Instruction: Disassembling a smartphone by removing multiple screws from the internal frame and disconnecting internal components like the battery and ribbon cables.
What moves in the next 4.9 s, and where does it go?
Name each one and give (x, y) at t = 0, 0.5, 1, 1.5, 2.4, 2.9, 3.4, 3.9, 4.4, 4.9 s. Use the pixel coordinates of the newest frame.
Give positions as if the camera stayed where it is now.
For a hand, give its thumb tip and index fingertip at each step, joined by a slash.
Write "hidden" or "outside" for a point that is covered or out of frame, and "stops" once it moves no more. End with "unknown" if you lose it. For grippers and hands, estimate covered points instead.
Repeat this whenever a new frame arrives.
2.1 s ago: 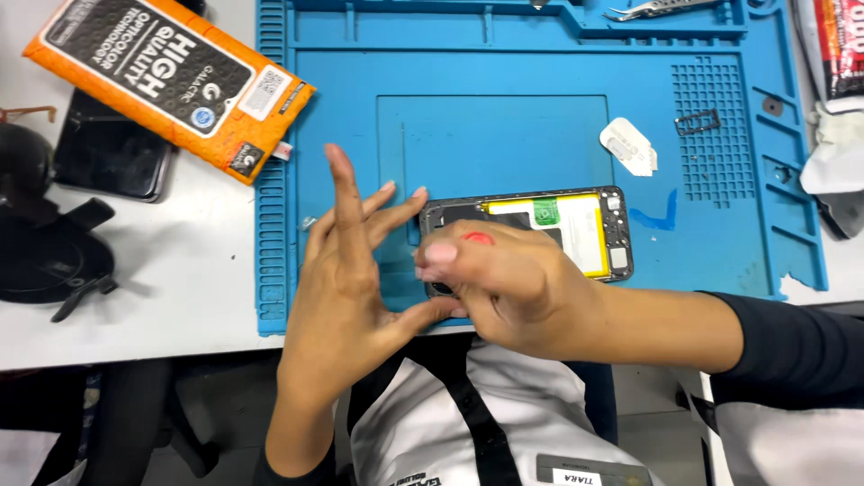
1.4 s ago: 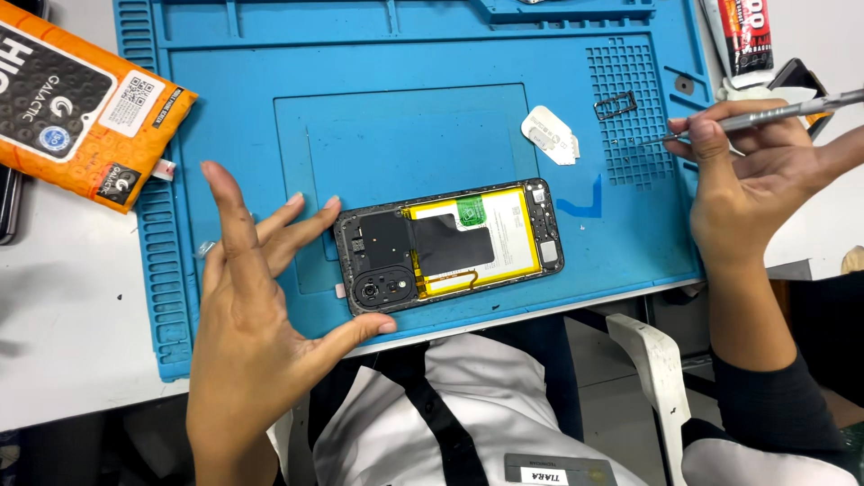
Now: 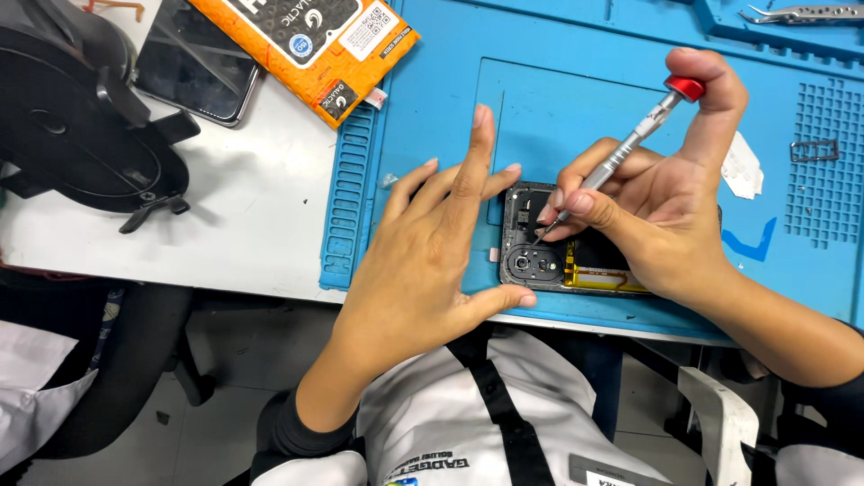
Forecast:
silver precision screwdriver with red cap: (618, 157) (626, 165) (646, 232) (586, 249) (571, 244) outside outside (654, 163) (575, 170) (572, 171)
left hand: (552, 310)/(483, 125) (551, 308)/(482, 127) (550, 310)/(480, 129) (556, 306)/(482, 132) (554, 307)/(483, 123) (549, 304)/(483, 120) (547, 300)/(480, 118) (533, 304)/(491, 126) (491, 269)/(469, 119) (495, 261)/(470, 123)
right hand: (566, 195)/(654, 76) (567, 198)/(678, 96) (574, 249)/(588, 235) (526, 272)/(590, 233) (549, 258)/(589, 220) outside outside (606, 188)/(722, 58) (536, 204)/(596, 86) (534, 206)/(593, 89)

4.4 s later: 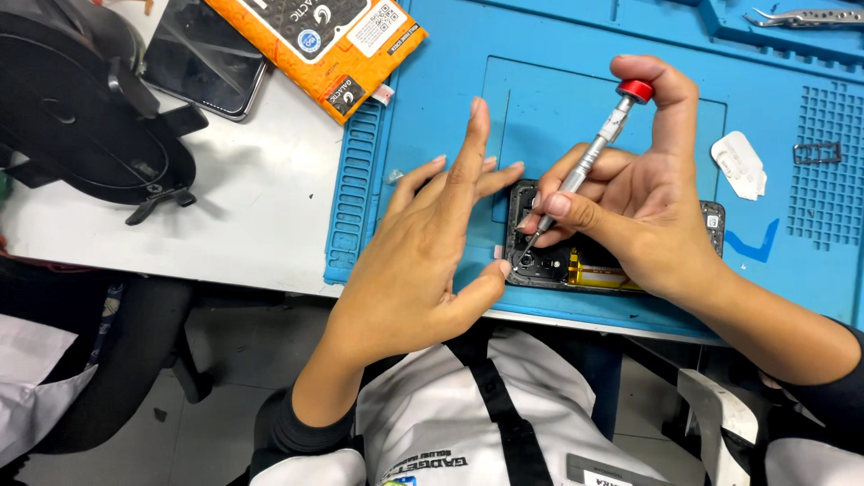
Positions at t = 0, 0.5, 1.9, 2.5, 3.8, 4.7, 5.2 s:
silver precision screwdriver with red cap: (583, 167) (581, 169) (600, 266) (572, 222) outside (720, 172) (649, 186)
left hand: (499, 265)/(480, 114) (502, 257)/(481, 118) (517, 300)/(492, 126) (509, 291)/(484, 117) (538, 288)/(508, 122) (540, 290)/(517, 129) (536, 289)/(514, 128)
right hand: (545, 201)/(606, 84) (542, 203)/(603, 87) (495, 278)/(559, 278) (543, 266)/(551, 245) outside (683, 199)/(797, 68) (616, 226)/(685, 104)

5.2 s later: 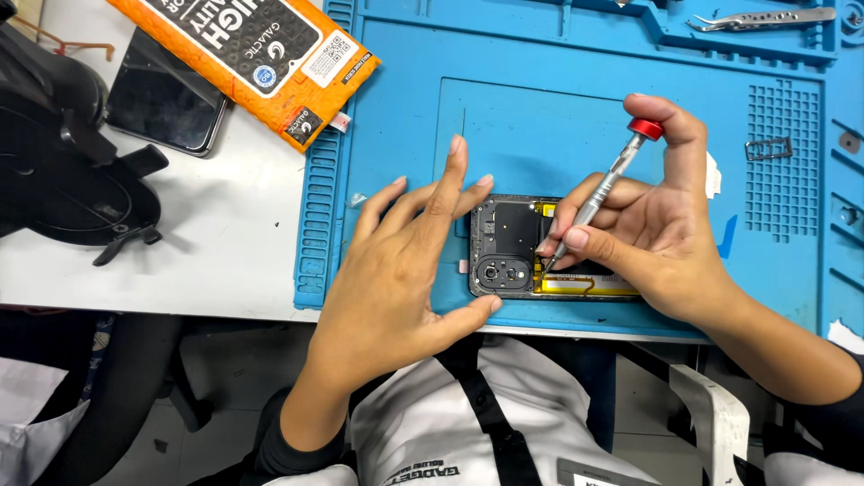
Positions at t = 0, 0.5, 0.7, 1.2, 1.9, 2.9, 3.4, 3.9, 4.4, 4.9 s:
silver precision screwdriver with red cap: (598, 196) (598, 193) (601, 192) (606, 327) (610, 322) (703, 290) (628, 325) (682, 44) (737, 146) (737, 146)
right hand: (571, 236)/(624, 116) (569, 238)/(620, 120) (570, 234)/(622, 118) (613, 372)/(538, 319) (554, 313)/(543, 294) (552, 317)/(652, 305) (585, 345)/(541, 301) (678, 87)/(679, 61) (591, 241)/(584, 220) (556, 296)/(531, 294)

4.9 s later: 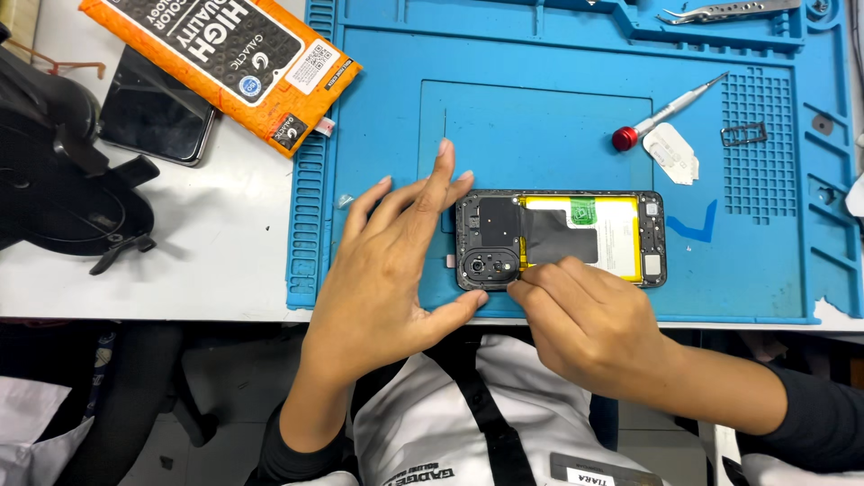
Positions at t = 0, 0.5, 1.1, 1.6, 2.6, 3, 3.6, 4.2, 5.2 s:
curved metal tweezers: (732, 11) (732, 11) (732, 11) (732, 11) (732, 11) (732, 11) (688, 105) (663, 166) (638, 169)
right hand: (542, 288)/(518, 287) (547, 287)/(528, 293) (596, 189)/(595, 192) (624, 184)/(619, 207) (726, 89)/(723, 117) (832, 9)/outside (655, 113)/(662, 107) (610, 189)/(622, 182) (570, 179)/(592, 189)

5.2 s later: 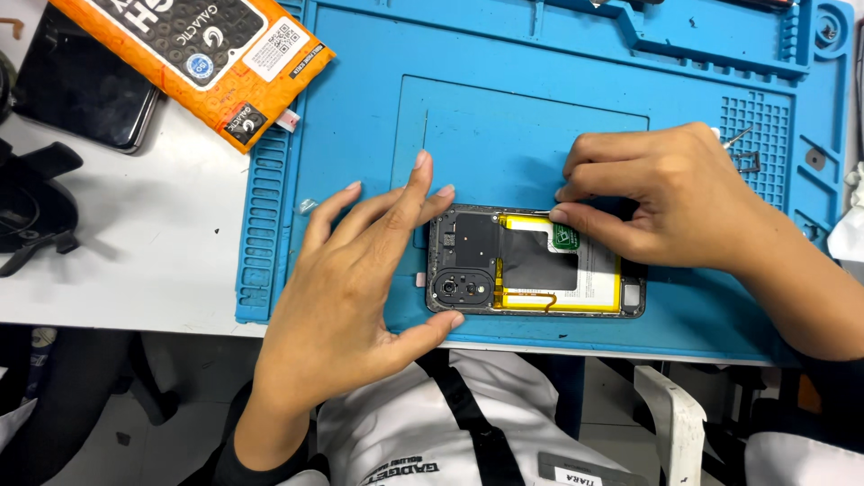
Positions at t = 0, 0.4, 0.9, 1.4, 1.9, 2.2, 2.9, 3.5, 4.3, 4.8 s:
curved metal tweezers: (628, 197) (658, 182) (683, 187) (649, 181) (616, 182) (637, 186) (605, 186) (573, 189) (535, 191) (631, 167)
left hand: (460, 315)/(424, 164) (461, 317)/(424, 166) (459, 319)/(422, 170) (460, 319)/(423, 171) (459, 319)/(424, 172) (461, 320)/(423, 174) (466, 324)/(409, 171) (468, 329)/(416, 172) (468, 325)/(404, 161) (472, 242)/(464, 201)
right hand: (556, 201)/(578, 213) (575, 200)/(600, 211) (591, 204)/(627, 218) (554, 201)/(596, 213) (527, 198)/(571, 210) (549, 202)/(586, 211) (525, 201)/(566, 214) (495, 203)/(539, 215) (468, 210)/(507, 219) (578, 182)/(578, 176)

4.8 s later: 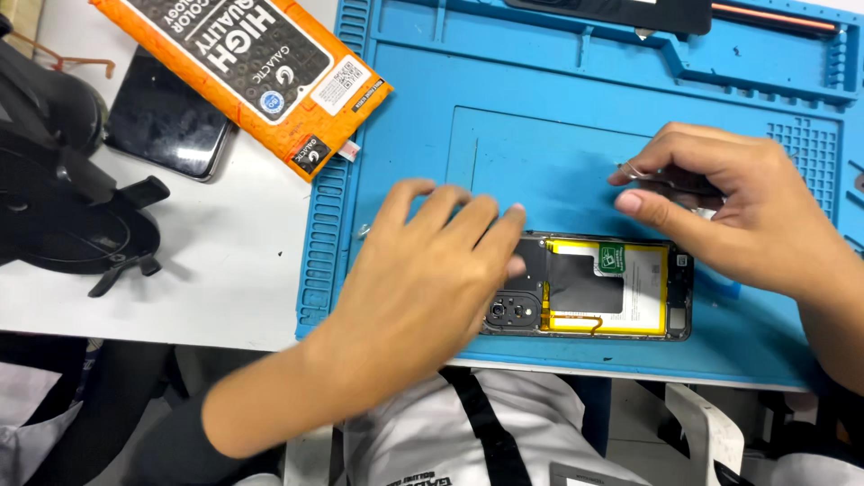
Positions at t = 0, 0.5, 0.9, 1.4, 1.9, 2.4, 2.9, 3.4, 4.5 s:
curved metal tweezers: (682, 189) (698, 305) (724, 268) (746, 238) (755, 240) (711, 230) (804, 213) (780, 273) (753, 333)
left hand: (519, 259)/(512, 219) (547, 221)/(522, 226) (521, 206)/(436, 118) (580, 352)/(598, 253) (580, 348)/(601, 248) (595, 354)/(608, 242) (673, 216)/(651, 205) (718, 289)/(683, 279) (621, 356)/(669, 269)
right hand: (622, 201)/(621, 194) (638, 337)/(659, 240) (690, 277)/(666, 252) (676, 250)/(665, 257) (677, 243)/(668, 257) (647, 239)/(624, 240) (735, 201)/(737, 197) (735, 285)/(735, 289) (724, 309)/(697, 272)

